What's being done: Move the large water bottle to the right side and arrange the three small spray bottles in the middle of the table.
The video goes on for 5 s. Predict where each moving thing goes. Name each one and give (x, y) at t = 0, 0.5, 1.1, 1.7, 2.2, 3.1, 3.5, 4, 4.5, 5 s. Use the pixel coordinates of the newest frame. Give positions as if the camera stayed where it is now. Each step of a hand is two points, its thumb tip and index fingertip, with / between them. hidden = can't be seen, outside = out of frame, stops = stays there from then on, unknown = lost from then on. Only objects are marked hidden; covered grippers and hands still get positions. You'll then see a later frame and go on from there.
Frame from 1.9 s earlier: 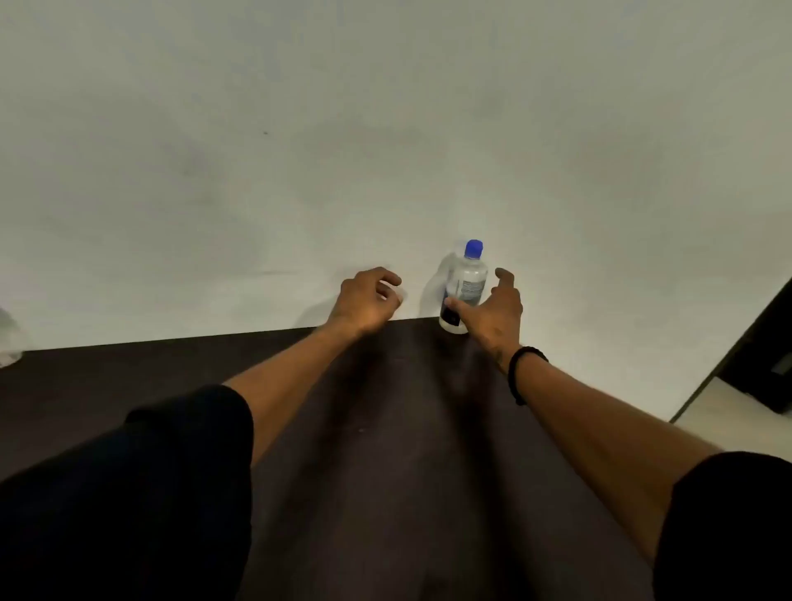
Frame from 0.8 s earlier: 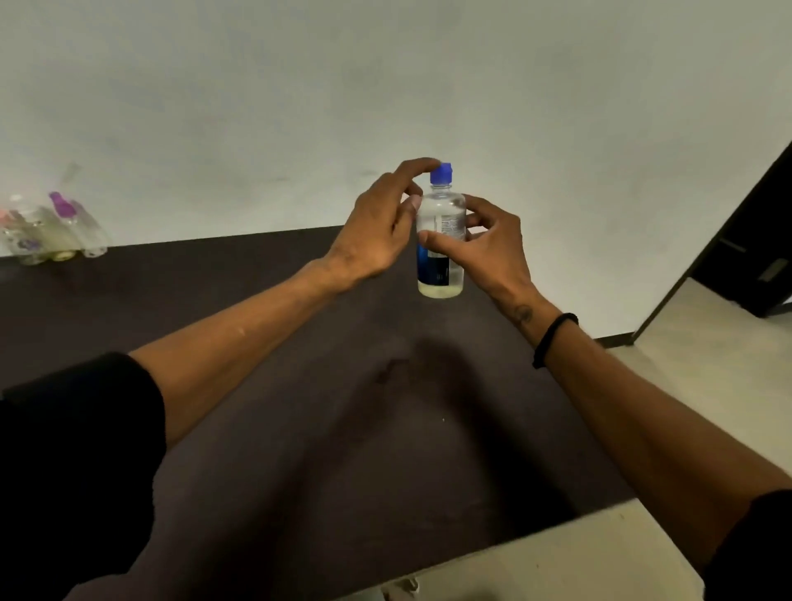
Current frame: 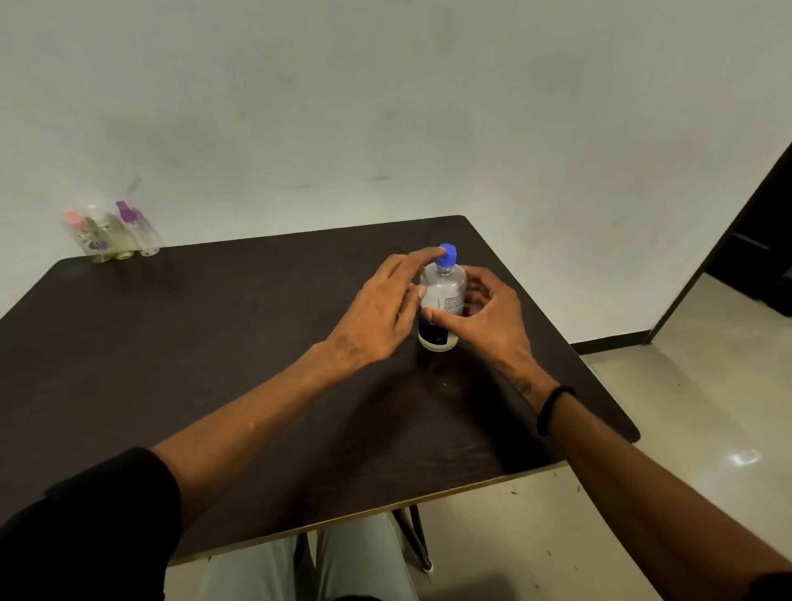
small clear spray bottle: (142, 238) (142, 238) (142, 238) (142, 238) (138, 231) (215, 274) (287, 325) (288, 341) stops
purple spray nozzle: (126, 212) (126, 212) (126, 212) (126, 212) (128, 209) (202, 239) (278, 291) (285, 310) stops
small yellowish spray bottle with purple mark: (92, 243) (92, 243) (92, 243) (92, 243) (93, 241) (173, 299) (248, 340) (255, 350) stops
pink spray nozzle: (74, 219) (74, 219) (74, 219) (74, 219) (77, 216) (145, 261) (229, 303) (244, 319) stops
left hand: (418, 289)/(438, 248) (399, 292)/(405, 241) (195, 252)/(190, 232) (100, 253)/(54, 234) (101, 242)/(73, 229) (173, 302)/(157, 283) (249, 346)/(234, 320) (258, 363)/(238, 328) (141, 353)/(122, 336) (105, 277)/(93, 279)
right hand: (425, 314)/(452, 270) (449, 300)/(493, 252) (234, 258)/(253, 260) (121, 242)/(149, 226) (125, 237)/(149, 229) (206, 283)/(220, 278) (278, 336)/(292, 326) (273, 355)/(298, 327) (132, 406)/(168, 413) (91, 306)/(113, 331)

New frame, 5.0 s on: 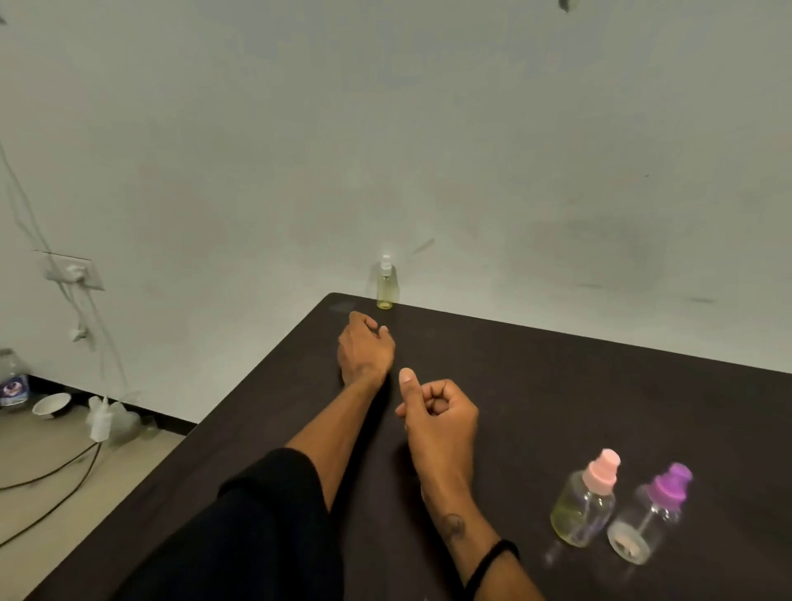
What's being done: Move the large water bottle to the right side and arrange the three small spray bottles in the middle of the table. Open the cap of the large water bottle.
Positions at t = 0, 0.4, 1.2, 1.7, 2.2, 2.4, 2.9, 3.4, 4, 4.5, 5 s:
small yellow-green spray bottle: (386, 290) (384, 284) (470, 431) (524, 496) stops
white spray nozzle: (386, 264) (383, 263) (470, 401) (534, 454) stops
left hand: (383, 327)/(373, 327) (395, 290)/(373, 288) (458, 451)/(473, 442) (541, 533)/(524, 475) (556, 585)/outside outside outside outside outside outside outside
right hand: (407, 370)/(410, 403) (413, 367)/(410, 396) (447, 459)/(452, 508) (694, 599)/outside (757, 578)/outside outside outside outside outside outside outside

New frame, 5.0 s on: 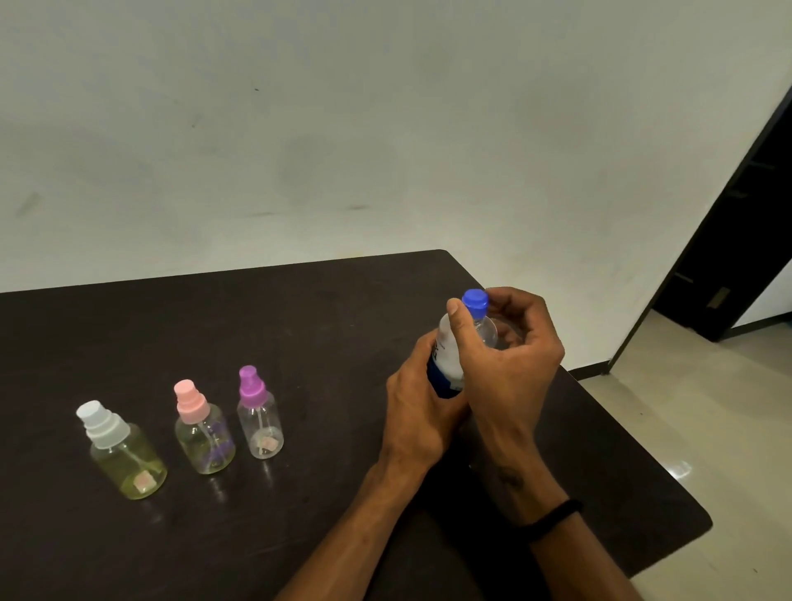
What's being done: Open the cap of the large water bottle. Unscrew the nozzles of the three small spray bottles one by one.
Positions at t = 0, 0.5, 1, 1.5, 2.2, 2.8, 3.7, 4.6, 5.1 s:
blue bottle cap: (475, 301) (492, 280) (410, 273) (393, 385) stops
small clear spray bottle: (261, 427) (261, 427) (261, 427) (261, 427) (240, 434) (156, 401) (255, 385) (259, 382) (266, 375)
purple spray nozzle: (251, 385) (251, 385) (251, 385) (251, 385) (225, 400) (139, 368) (227, 333) (229, 334) (238, 325)
small yellowish spray bottle with purple mark: (205, 441) (205, 441) (205, 441) (205, 441) (205, 441) (102, 410) (95, 416) stops
pink spray nozzle: (191, 400) (191, 400) (191, 400) (191, 400) (191, 400) (83, 371) (76, 374) stops
small yellow-green spray bottle: (129, 463) (129, 463) (129, 463) (129, 463) (135, 460) (50, 431) (48, 439) stops
white spray nozzle: (101, 423) (101, 423) (101, 423) (101, 423) (122, 411) (29, 388) (13, 395) stops
left hand: (477, 383)/(443, 336) (496, 400)/(446, 336) (474, 409)/(421, 362) (350, 485)/(320, 506) (173, 480)/(114, 399) (100, 446)/(31, 376) (226, 344)/(254, 330) (212, 327)/(261, 333) (221, 335)/(245, 331)
right hand: (456, 304)/(493, 291) (486, 288)/(500, 270) (405, 291)/(407, 258) (403, 380)/(384, 369) (189, 488)/(203, 419) (106, 432)/(124, 384) (256, 368)/(223, 380) (251, 370)/(244, 360) (260, 365)/(251, 357)

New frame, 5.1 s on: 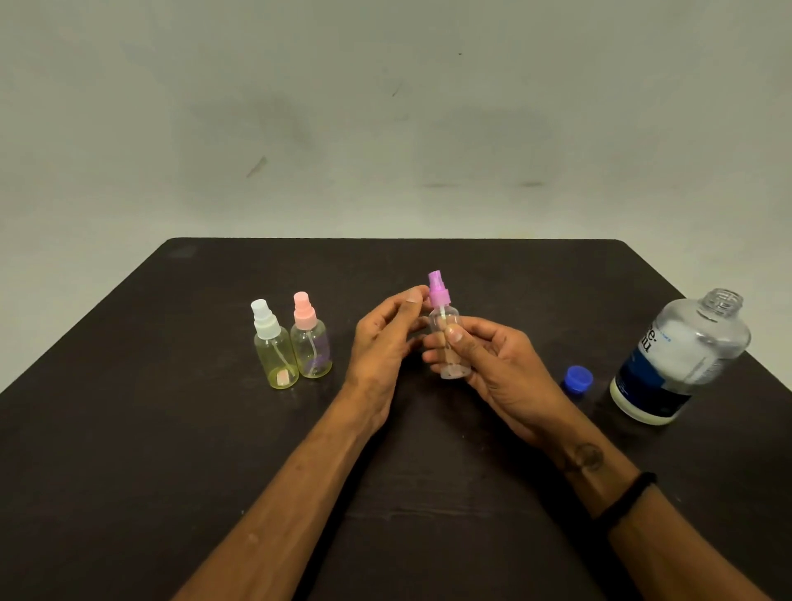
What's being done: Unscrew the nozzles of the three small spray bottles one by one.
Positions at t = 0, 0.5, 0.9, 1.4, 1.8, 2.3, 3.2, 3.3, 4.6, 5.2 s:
small clear spray bottle: (449, 342) (452, 343) (450, 345) (472, 332) stops
purple spray nozzle: (438, 289) (439, 290) (425, 281) (402, 269) (405, 323) (408, 337) (430, 336) stops
small yellowish spray bottle with purple mark: (311, 349) (311, 349) (311, 349) (311, 349) (311, 349) (311, 349) (311, 349) (311, 349) (428, 405) (431, 392)
pink spray nozzle: (303, 310) (303, 310) (303, 310) (303, 310) (303, 310) (303, 310) (303, 310) (303, 310) (417, 340) (424, 330)
left hand: (416, 296)/(433, 296) (420, 297)/(432, 296) (427, 295)/(422, 274) (411, 274)/(399, 264) (416, 318)/(401, 320) (421, 336)/(402, 330) (296, 385)/(236, 343) (300, 377)/(239, 332) (413, 358)/(435, 342) (408, 338)/(425, 318)
right hand: (452, 331)/(437, 322) (454, 332)/(439, 323) (445, 347)/(443, 314) (461, 342)/(476, 309) (456, 344)/(484, 311) (449, 357)/(486, 292) (303, 359)/(335, 299) (295, 365)/(326, 302) (436, 397)/(411, 374) (442, 388)/(425, 356)

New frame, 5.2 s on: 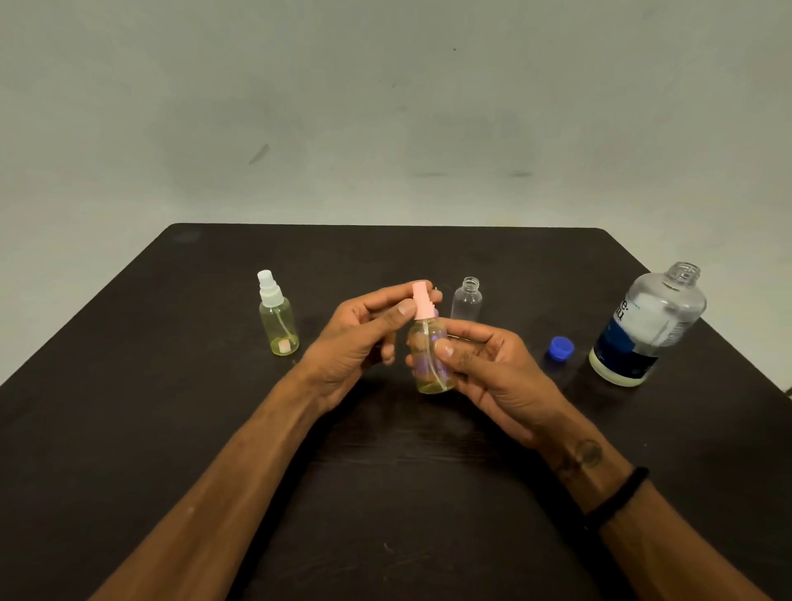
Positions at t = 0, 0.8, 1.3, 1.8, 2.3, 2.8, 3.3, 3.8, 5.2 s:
small yellowish spray bottle with purple mark: (429, 356) (431, 358) (426, 359) (431, 354) (429, 356) (435, 352) (435, 356) (484, 321) (506, 317)
pink spray nozzle: (423, 300) (421, 301) (415, 303) (422, 298) (401, 277) (356, 249) (382, 303) (402, 303) (403, 311)
left hand: (410, 306)/(424, 290) (414, 316)/(435, 292) (418, 303)/(432, 290) (418, 318)/(424, 290) (407, 291)/(402, 269) (363, 265)/(359, 239) (389, 300)/(377, 309) (403, 300)/(394, 309) (308, 304)/(244, 270)
right hand: (440, 349)/(424, 324) (438, 356)/(425, 325) (431, 361)/(424, 324) (436, 357)/(429, 318) (430, 364)/(429, 325) (437, 361)/(435, 324) (433, 370)/(437, 328) (477, 336)/(494, 295) (439, 341)/(470, 364)

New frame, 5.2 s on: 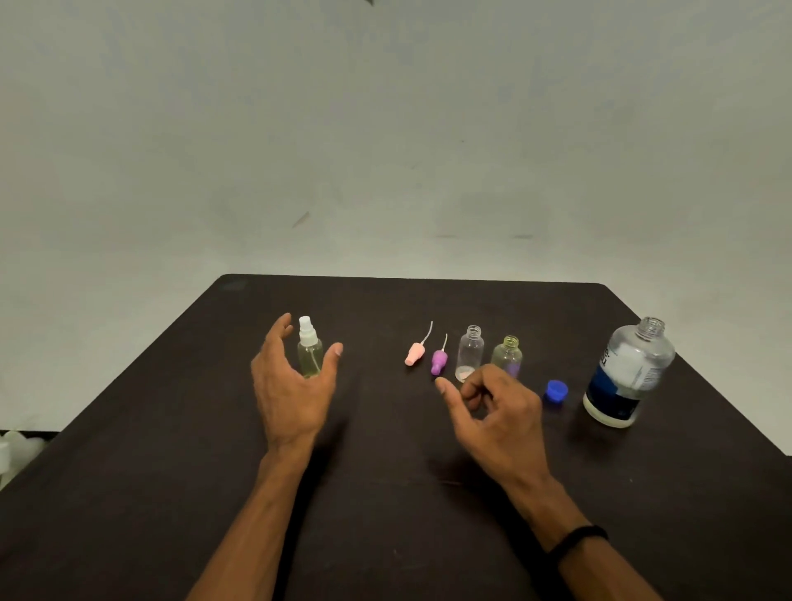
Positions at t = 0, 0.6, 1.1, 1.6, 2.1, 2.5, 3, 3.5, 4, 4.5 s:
small yellow-green spray bottle: (311, 358) (425, 409) (423, 398) (427, 395) (430, 391) (429, 390) stops
white spray nozzle: (307, 331) (416, 351) (420, 349) (417, 349) (423, 345) (420, 344) (416, 343) (422, 342) (373, 315) (369, 337)
left hand: (337, 346)/(288, 317) (425, 372)/(419, 356) (414, 355)/(435, 347) (426, 365)/(420, 346) (416, 354)/(431, 339) (418, 354)/(416, 336) (424, 355)/(411, 340) (418, 357)/(424, 339) (379, 326)/(382, 312) (377, 332)/(362, 336)
right hand: (444, 380)/(470, 400) (416, 398)/(421, 380) (427, 390)/(413, 385) (419, 398)/(431, 370) (429, 388)/(427, 372) (423, 388)/(430, 367) (422, 392)/(438, 362) (423, 387)/(436, 362) (420, 393)/(431, 367) (422, 398)/(439, 374)

